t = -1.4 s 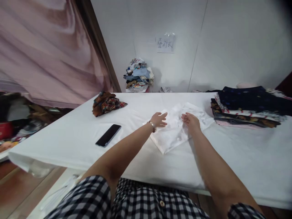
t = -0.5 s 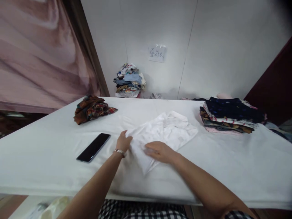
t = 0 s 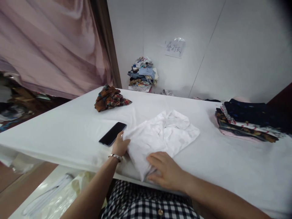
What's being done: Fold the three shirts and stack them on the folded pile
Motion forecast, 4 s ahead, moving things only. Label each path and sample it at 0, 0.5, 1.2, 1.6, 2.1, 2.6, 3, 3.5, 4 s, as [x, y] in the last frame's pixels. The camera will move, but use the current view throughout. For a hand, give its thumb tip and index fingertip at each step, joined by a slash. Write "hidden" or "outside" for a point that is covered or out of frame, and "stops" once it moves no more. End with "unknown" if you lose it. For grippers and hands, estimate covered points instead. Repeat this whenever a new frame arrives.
white collared shirt: [159, 139] [156, 138] [172, 131] [171, 129] [172, 131] [167, 127] [166, 127] [167, 127] [172, 133]
left hand: [129, 139]/[123, 132] [129, 137]/[122, 130] [153, 120]/[151, 116] [154, 119]/[154, 120] [161, 117]/[160, 116] [181, 137]/[181, 134] [183, 147]/[182, 142] [186, 149]/[186, 142] [169, 118]/[166, 113]
right hand: [148, 179]/[145, 159] [148, 171]/[139, 165] [179, 138]/[187, 133] [182, 137]/[188, 127] [199, 133]/[204, 128] [195, 124]/[198, 120] [195, 125]/[198, 122] [193, 129]/[195, 124] [188, 133]/[188, 129]

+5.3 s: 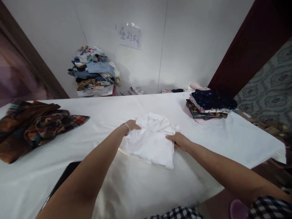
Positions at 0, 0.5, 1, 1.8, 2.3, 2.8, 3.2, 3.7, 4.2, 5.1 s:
white collared shirt: [151, 140] [157, 116] [156, 154] [153, 152] [152, 153] [150, 154] [153, 153] [159, 154] [162, 151] [152, 153]
left hand: [142, 128]/[139, 124] [135, 131]/[132, 127] unknown
right hand: [165, 137]/[166, 136] [177, 130]/[175, 126] [184, 164]/[178, 154] [173, 142]/[169, 136] [166, 139]/[163, 138] [164, 140]/[163, 138] [165, 139]/[164, 141] [174, 130]/[169, 128] [173, 136]/[170, 132] [172, 138]/[170, 140]

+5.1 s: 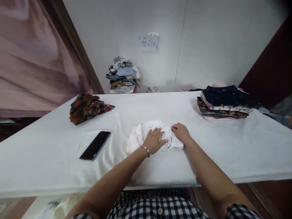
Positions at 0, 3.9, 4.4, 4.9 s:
white collared shirt: [153, 136] hidden [221, 93] [214, 91]

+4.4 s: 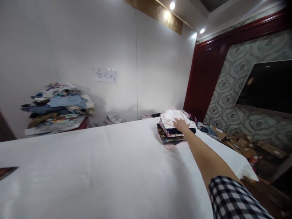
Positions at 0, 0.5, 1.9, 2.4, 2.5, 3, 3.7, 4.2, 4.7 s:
white collared shirt: [175, 119] [169, 117] hidden hidden [175, 119] stops
brown and teal circle-patterned shirt: hidden outside outside outside outside outside [95, 187] [99, 201] [110, 195]
right hand: [173, 121]/[175, 118] [163, 131]/[161, 128] outside unknown

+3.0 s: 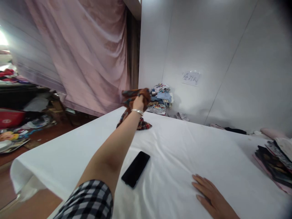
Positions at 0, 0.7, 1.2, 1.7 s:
brown and teal circle-patterned shirt: [136, 99] [199, 161] [206, 173] [208, 176]
left hand: [148, 96]/[147, 95] outside outside outside
right hand: [199, 198]/[192, 184] [225, 178]/[221, 171] [256, 203]/[252, 205] [220, 162]/[217, 163]

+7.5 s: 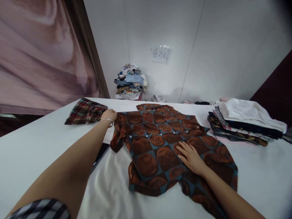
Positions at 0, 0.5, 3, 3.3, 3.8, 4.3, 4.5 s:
brown and teal circle-patterned shirt: [164, 143] [167, 145] [148, 133] [153, 134] [169, 143] [166, 145] [165, 145]
left hand: [118, 115]/[117, 117] [145, 169]/[147, 161] [128, 149]/[121, 140] [130, 163]/[131, 160] [108, 166]/[114, 166] [104, 166]/[106, 166] [93, 166]/[95, 162]

